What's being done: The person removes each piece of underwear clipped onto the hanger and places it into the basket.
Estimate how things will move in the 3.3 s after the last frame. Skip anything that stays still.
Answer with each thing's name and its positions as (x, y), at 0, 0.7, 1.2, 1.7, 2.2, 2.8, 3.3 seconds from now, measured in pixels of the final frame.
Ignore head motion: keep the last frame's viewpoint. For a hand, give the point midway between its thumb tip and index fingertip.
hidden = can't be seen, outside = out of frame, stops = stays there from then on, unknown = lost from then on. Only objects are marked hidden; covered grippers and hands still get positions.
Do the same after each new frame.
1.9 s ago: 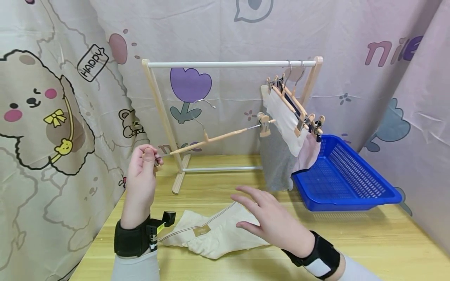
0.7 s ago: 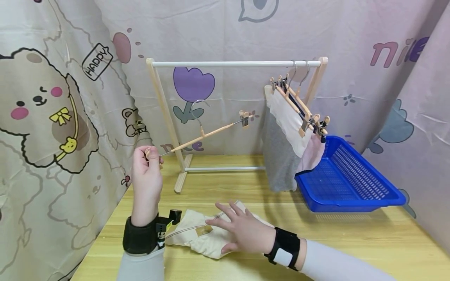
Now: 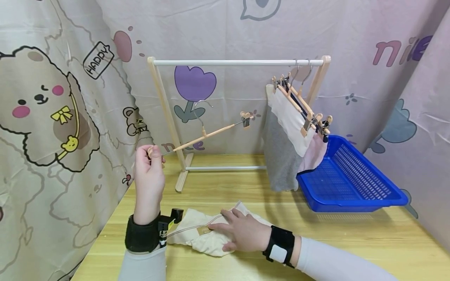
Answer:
cream underwear: (207, 234) (205, 234) (210, 232) (217, 223) (235, 205) (252, 190) (281, 181)
right hand: (217, 242) (223, 235) (228, 233) (233, 219) (250, 198) (269, 188) (301, 179)

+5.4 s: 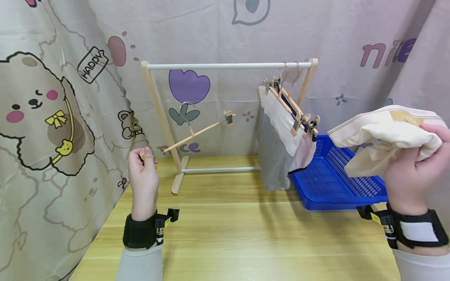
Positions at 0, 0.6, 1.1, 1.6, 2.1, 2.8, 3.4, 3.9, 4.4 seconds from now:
cream underwear: (383, 137) (356, 144) (338, 153) (330, 166) (319, 174) (316, 180) (319, 184) stops
wooden clip hanger: (193, 136) (193, 136) (194, 135) (194, 135) (196, 136) (199, 134) (194, 130) (185, 113) (175, 95)
left hand: (148, 150) (150, 150) (149, 150) (150, 150) (154, 150) (159, 150) (155, 149) (144, 129) (131, 112)
right hand: (424, 126) (386, 131) (360, 145) (339, 160) (329, 176) (326, 185) (327, 176) (330, 169) (331, 166)

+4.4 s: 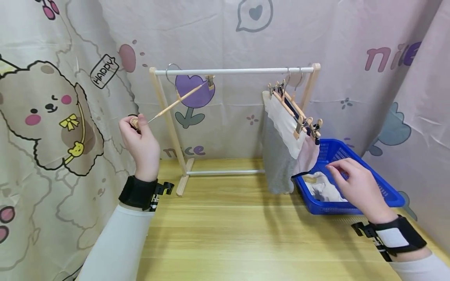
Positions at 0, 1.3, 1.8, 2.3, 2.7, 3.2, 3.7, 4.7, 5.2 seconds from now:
wooden clip hanger: (179, 100) (168, 101) (166, 98) (169, 101) stops
left hand: (138, 116) (131, 114) (130, 111) (135, 112) (138, 116) (142, 117) (136, 107) (266, 122) (296, 131)
right hand: (335, 170) (327, 179) (326, 179) (324, 179) (322, 180) (319, 182) (321, 182) (323, 178) (324, 178)

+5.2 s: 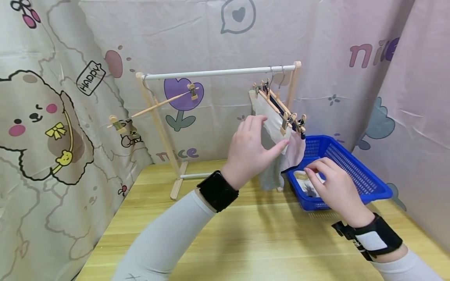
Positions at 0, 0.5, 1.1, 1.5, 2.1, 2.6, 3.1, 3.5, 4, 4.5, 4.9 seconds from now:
wooden clip hanger: (269, 101) (269, 101) (269, 101) (268, 101) (268, 101) (266, 101) (258, 92) (251, 92) (244, 100) (241, 111) (238, 121)
gray underwear with white waistband: (270, 139) (270, 139) (258, 113) (258, 111) (262, 164) (261, 154) (257, 143) (252, 140) (245, 143) (241, 153) (237, 163)
left hand: (282, 129) (294, 126) (294, 123) (288, 121) (277, 119) (265, 114) (255, 110) (246, 113) (235, 123) (226, 139) (220, 151)

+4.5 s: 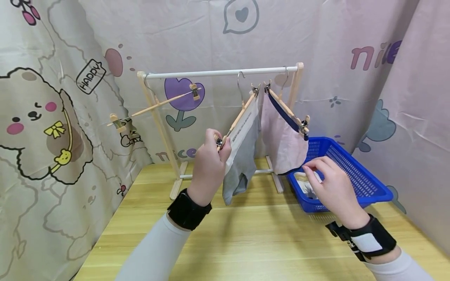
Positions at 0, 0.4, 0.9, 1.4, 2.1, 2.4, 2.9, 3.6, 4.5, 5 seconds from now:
wooden clip hanger: (243, 112) (239, 122) (233, 127) (226, 133) (229, 139) (232, 142) (239, 148) (247, 157) (243, 161) (238, 166)
gray underwear with white waistband: (243, 155) (239, 164) (231, 171) (224, 176) (223, 181) (226, 184) (230, 189) (236, 194) (243, 194) (248, 199)
left hand: (227, 140) (221, 152) (208, 158) (199, 160) (195, 163) (195, 163) (199, 162) (204, 166) (205, 160) (238, 166)
right hand: (311, 171) (310, 172) (305, 174) (296, 176) (283, 158) (280, 143) (277, 134) (283, 144) (286, 151) (280, 156)

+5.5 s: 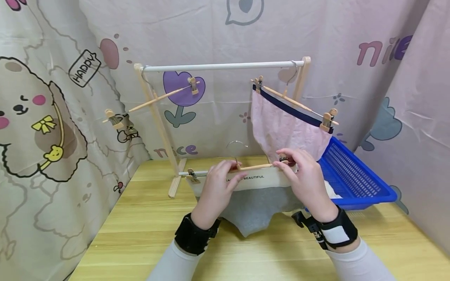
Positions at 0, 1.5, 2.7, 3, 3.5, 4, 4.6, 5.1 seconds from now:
wooden clip hanger: (239, 169) (237, 173) (239, 174) (239, 175) (239, 175) (243, 179) (246, 185) (250, 186)
gray underwear with white waistband: (250, 201) (251, 203) (251, 205) (244, 217) (235, 222) stops
left hand: (247, 172) (243, 173) (246, 176) (247, 176) (246, 176) (249, 179) stops
right hand: (281, 159) (281, 163) (285, 167) (286, 167) (283, 166) (257, 179) (249, 189) (252, 190)

